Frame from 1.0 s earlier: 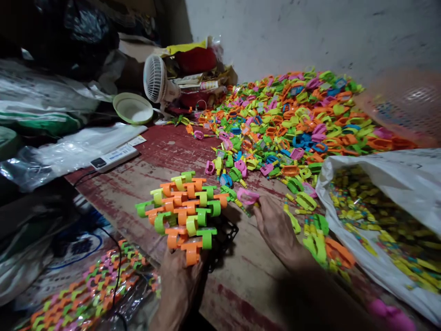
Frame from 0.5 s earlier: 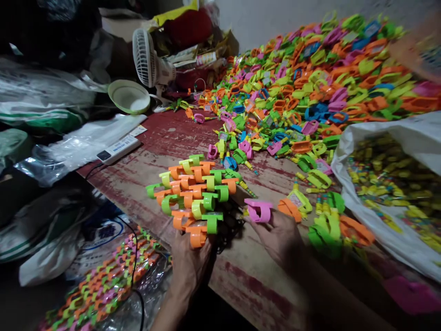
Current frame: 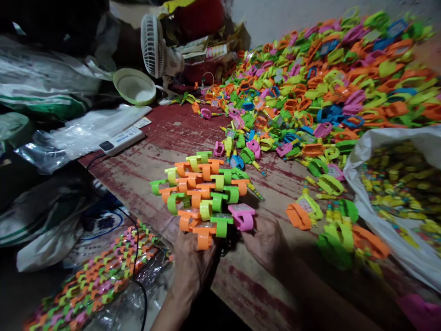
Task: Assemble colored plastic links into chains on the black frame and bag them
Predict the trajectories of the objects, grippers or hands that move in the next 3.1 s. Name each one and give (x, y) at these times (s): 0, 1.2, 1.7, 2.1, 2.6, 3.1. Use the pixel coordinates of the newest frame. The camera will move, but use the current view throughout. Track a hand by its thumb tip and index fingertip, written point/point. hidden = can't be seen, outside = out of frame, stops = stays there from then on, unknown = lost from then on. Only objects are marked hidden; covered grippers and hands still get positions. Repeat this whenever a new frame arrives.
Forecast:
pink plastic link: (242, 218) (208, 216) stops
green plastic link: hidden (264, 152) (245, 210) (242, 208) (224, 203) (224, 203)
green plastic link with yellow stem: (240, 175) (240, 175) (240, 175) (240, 175) (240, 175) (240, 184)
left hand: (213, 230)/(215, 243) (206, 234)/(206, 242) unknown
right hand: (240, 224)/(230, 224) (262, 173)/(261, 170) (239, 215)/(230, 214) (235, 219)/(227, 215) (256, 202)/(245, 194) (252, 201)/(252, 206)

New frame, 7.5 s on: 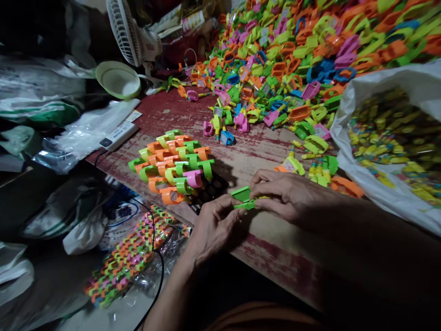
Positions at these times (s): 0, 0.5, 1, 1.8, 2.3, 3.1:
right hand: (256, 200)/(251, 207) (258, 200)/(255, 208) (255, 204)/(254, 211) (254, 204)/(256, 214) (257, 205)/(257, 213) (266, 201)/(256, 196)

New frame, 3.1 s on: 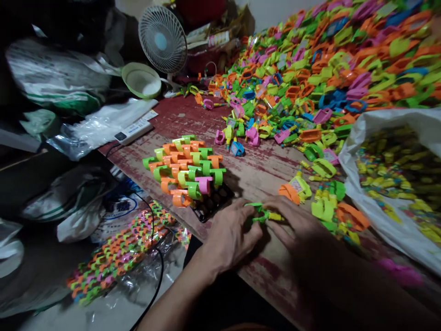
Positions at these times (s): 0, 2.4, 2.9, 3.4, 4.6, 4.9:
green plastic link with yellow stem: (258, 212) hidden hidden (221, 163) stops
pink plastic link: hidden (261, 128) hidden hidden (236, 201) (213, 207)
left hand: (257, 225)/(260, 226) (231, 178)/(235, 180) (235, 162)/(242, 154) (173, 209)/(174, 207) (216, 214)/(210, 200) (215, 215)/(211, 200)

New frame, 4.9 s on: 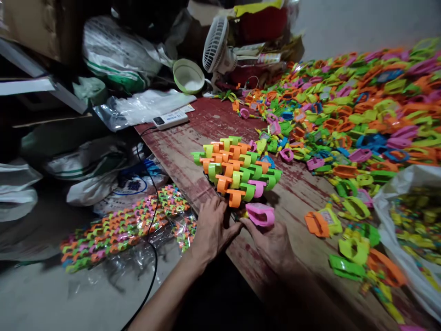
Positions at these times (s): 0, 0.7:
pink plastic link: (260, 215) (251, 206)
left hand: (237, 222)/(235, 206) (241, 214)/(238, 209)
right hand: (241, 219)/(240, 210) (240, 218)/(230, 217)

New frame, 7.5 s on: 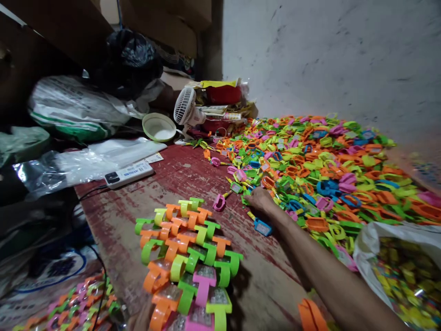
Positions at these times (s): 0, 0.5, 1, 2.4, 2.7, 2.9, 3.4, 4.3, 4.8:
green plastic link with yellow stem: (247, 196) (241, 266) (251, 251) hidden (267, 283) stops
pink plastic link: (220, 202) (220, 202) (220, 202) (261, 252) (236, 293) (235, 294) (233, 287) (227, 284) (229, 284)
right hand: (243, 198)/(248, 204) (261, 265)/(262, 281) (271, 274)/(258, 257) (244, 272)/(244, 271) (227, 299)/(219, 289) (232, 301)/(217, 296) (222, 315)/(212, 303) (222, 294)/(208, 285) (237, 312)/(225, 293)

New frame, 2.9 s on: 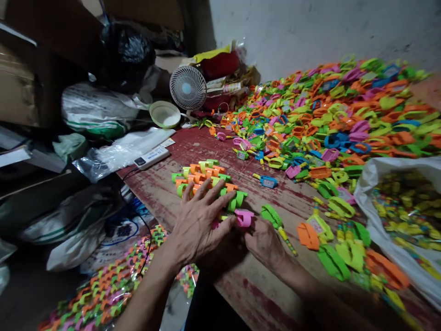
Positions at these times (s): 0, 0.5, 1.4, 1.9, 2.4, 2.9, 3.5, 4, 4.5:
pink plastic link: hidden hidden hidden hidden hidden hidden (251, 144) (265, 187) (251, 211)
left hand: (232, 217)/(236, 193) (246, 218)/(236, 193) (232, 200)/(229, 198) (241, 207)/(230, 194) (254, 214)/(248, 182) (240, 208)/(243, 187) (244, 208)/(241, 188) (248, 204)/(242, 192) (242, 202)/(243, 193)
right hand: (241, 222)/(231, 221) (237, 234)/(229, 229) (235, 221)/(224, 217) (247, 229)/(237, 220) (278, 227)/(276, 230) (286, 171)/(282, 178) (248, 149)/(253, 150) (256, 199)/(258, 209) (244, 217)/(241, 219)

